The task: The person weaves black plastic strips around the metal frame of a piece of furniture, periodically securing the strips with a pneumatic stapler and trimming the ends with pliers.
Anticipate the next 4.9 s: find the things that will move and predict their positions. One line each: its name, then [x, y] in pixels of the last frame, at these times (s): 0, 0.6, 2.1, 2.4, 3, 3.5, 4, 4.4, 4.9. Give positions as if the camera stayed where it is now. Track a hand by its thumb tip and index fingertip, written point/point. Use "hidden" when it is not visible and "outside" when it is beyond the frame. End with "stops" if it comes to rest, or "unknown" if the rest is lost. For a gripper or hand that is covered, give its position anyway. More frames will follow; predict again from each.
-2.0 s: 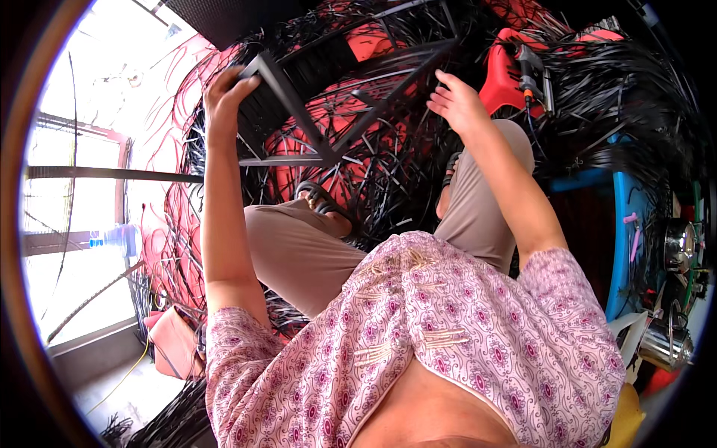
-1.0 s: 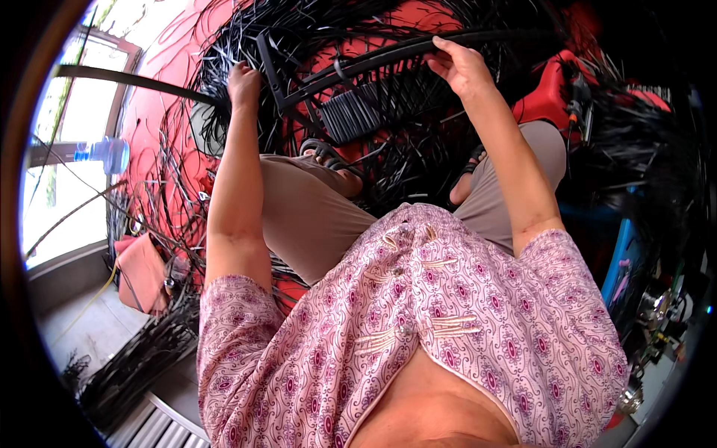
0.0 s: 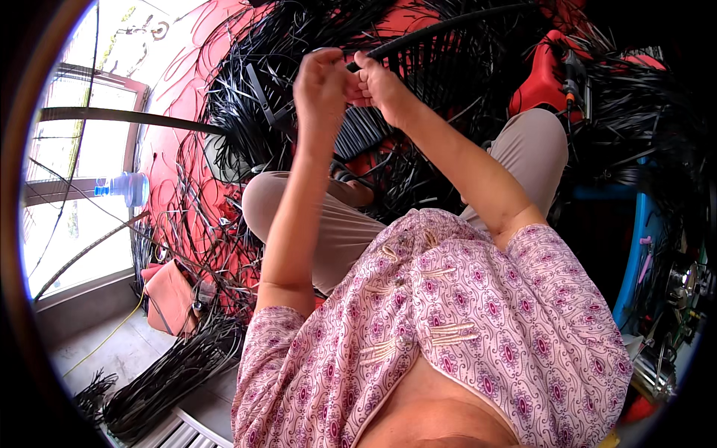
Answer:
black metal furniture frame with woven strips: [401, 78] [396, 72] [398, 85] [390, 84] [394, 96] [392, 80] [391, 64] [395, 67] [405, 70]
long black plastic strip: hidden [339, 80] [360, 102] [367, 110] [337, 71] [300, 34] [343, 132] [332, 221] [364, 203]
left hand: [341, 66]/[341, 56] [332, 71]/[331, 66] [351, 91]/[355, 98] [350, 94]/[354, 89] [333, 60]/[337, 70] [192, 14]/outside [322, 218]/[351, 232] [302, 343]/[325, 344] [310, 220]/[309, 238]
right hand: [359, 54]/[341, 83] [344, 78]/[341, 85] [356, 101]/[351, 111] [371, 120]/[378, 113] [351, 92]/[346, 72] [335, 65]/[331, 51] [322, 52]/[318, 47] [326, 63]/[325, 48] [334, 74]/[344, 55]

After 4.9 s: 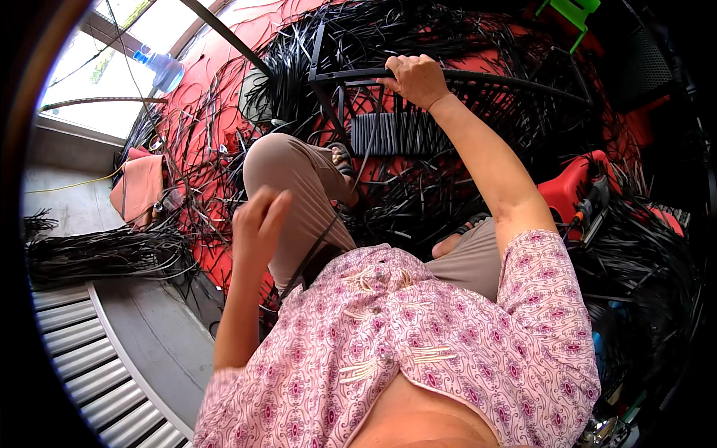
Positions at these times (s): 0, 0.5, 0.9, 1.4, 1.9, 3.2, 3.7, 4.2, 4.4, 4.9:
black metal furniture frame with woven strips: [443, 112] [449, 110] [451, 107] [432, 121] [436, 110] [429, 68] [438, 72] [436, 69] [423, 69] [418, 74]
long black plastic strip: [342, 207] [322, 215] [359, 61] [280, 139] [339, 145] [348, 111] [328, 104] [323, 134] [327, 160] [322, 169]
left hand: [284, 195]/[276, 209] [386, 66]/[380, 76] [353, 36]/[358, 33] [138, 278]/[144, 282] [226, 248]/[229, 267] [370, 37]/[380, 23] stops
right hand: [380, 82]/[397, 70] [379, 96]/[393, 83] [377, 89]/[380, 72] [379, 78]/[381, 64] [375, 83]/[378, 69] [360, 95]/[354, 87] [366, 74]/[367, 73] [367, 76]/[359, 60] [409, 36]/[415, 20] [384, 39]/[391, 28]

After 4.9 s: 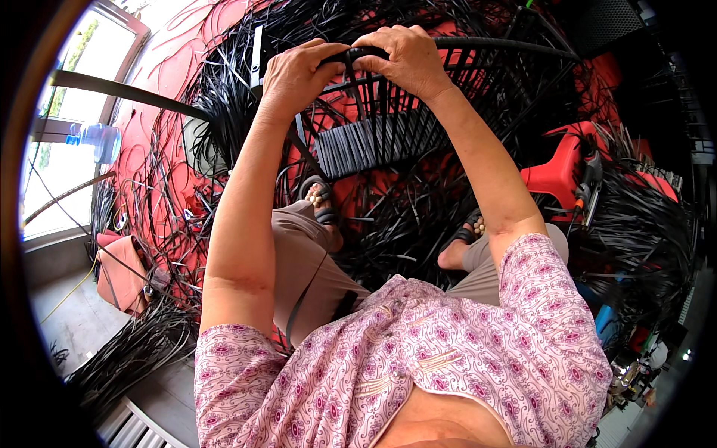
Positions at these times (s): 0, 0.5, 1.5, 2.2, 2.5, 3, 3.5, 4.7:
long black plastic strip: [325, 258] [325, 260] [350, 223] [333, 210] [330, 218] [336, 218] [333, 217] [340, 205]
left hand: [339, 66]/[342, 46] [340, 68]/[343, 49] [346, 71]/[348, 53] [347, 59]/[346, 53] [346, 58]/[342, 55] stops
right hand: [355, 65]/[360, 45] [361, 64]/[360, 45] [372, 62]/[368, 47] [379, 71]/[369, 48] [372, 78]/[367, 50] [362, 82]/[362, 56] [367, 78]/[362, 57] [361, 83]/[367, 62]

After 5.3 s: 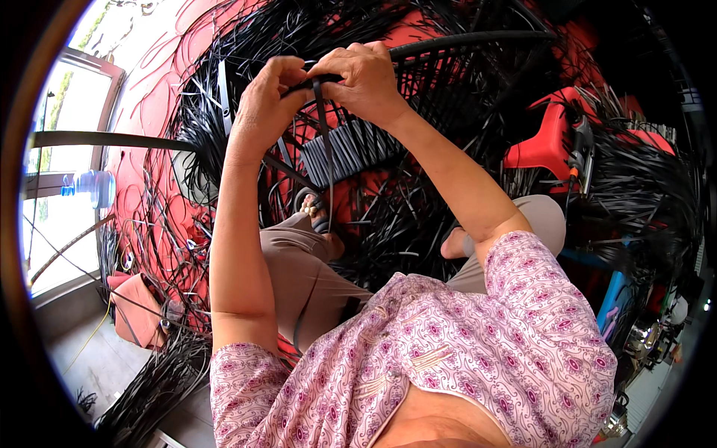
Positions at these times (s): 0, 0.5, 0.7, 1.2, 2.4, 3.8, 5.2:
black metal furniture frame with woven strips: [409, 99] [404, 92] [404, 86] [412, 90] [387, 99] [396, 117] [428, 90]
long black plastic strip: [330, 196] [311, 212] [264, 142] [225, 193] [264, 226] [308, 264] hidden
left hand: [307, 89]/[304, 65] [308, 92]/[308, 70] [281, 86]/[285, 69] [251, 89]/[249, 79] [265, 74]/[266, 58] [293, 83]/[292, 64] [311, 77]/[300, 70]
right hand: [318, 89]/[315, 77] [304, 81]/[305, 73] [285, 86]/[284, 83] [258, 113]/[275, 104] [597, 244]/[594, 243] [622, 116]/[623, 96] [317, 148]/[312, 157]

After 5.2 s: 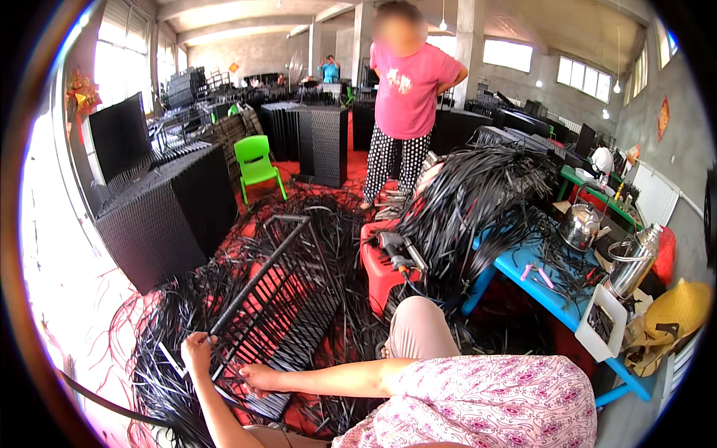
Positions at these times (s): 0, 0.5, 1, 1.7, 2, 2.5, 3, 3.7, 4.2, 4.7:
black metal furniture frame with woven strips: [274, 314] [271, 321] [274, 322] [291, 316] [292, 314] [284, 313] [280, 313] [263, 331] [274, 318] [265, 331]
left hand: [213, 341]/[206, 340] [220, 344]/[212, 343] [221, 344]/[214, 343] [236, 350]/[230, 350] [236, 348]/[229, 350] [225, 348]/[219, 352] [219, 345]/[210, 344] [210, 350]/[204, 347] [219, 345]/[212, 346] [222, 344]/[211, 342]
right hand: [243, 380]/[244, 387] [241, 382]/[247, 387] [240, 379]/[245, 389] [259, 348]/[256, 351] [264, 352]/[261, 352] [271, 353]/[265, 352] [274, 348]/[271, 351] [288, 380]/[290, 383] [275, 366]/[274, 372] [258, 362]/[256, 365]

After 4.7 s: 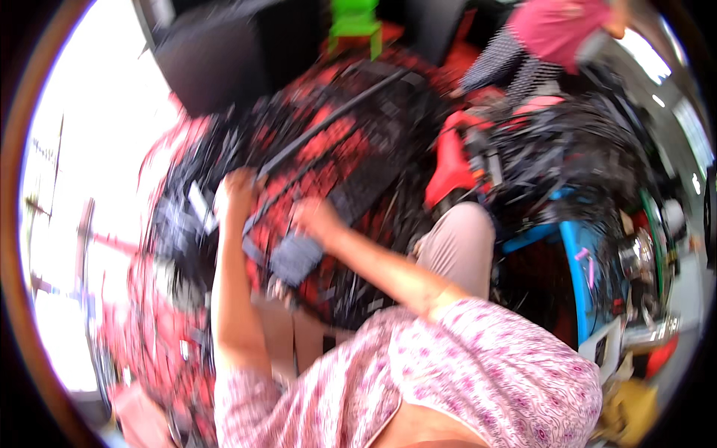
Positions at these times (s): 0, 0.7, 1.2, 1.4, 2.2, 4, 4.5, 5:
black metal furniture frame with woven strips: [319, 179] [313, 188] [312, 188] [312, 186] [310, 181] [314, 181] [317, 176] [320, 164]
long black plastic strip: [289, 319] [292, 294] [250, 294] [256, 251] [270, 278] [263, 273] [273, 283] [275, 287]
grey pneumatic stapler: [482, 151] [482, 151] [482, 151] [482, 151] [482, 151] [487, 148] [473, 84] [291, 198]
left hand: [265, 181]/[253, 177] [267, 174]/[256, 173] [238, 157]/[246, 175] [256, 177]/[252, 171] [247, 177]/[247, 169] [238, 176]/[238, 167] [244, 169]/[242, 163] [245, 170]/[242, 163]
right hand: [297, 211]/[293, 214] [260, 154]/[260, 152] [276, 171]/[271, 178] [266, 186]/[267, 191] [259, 182]/[260, 188] [480, 159]/[488, 157] [472, 89]/[474, 80] [309, 212]/[300, 182]

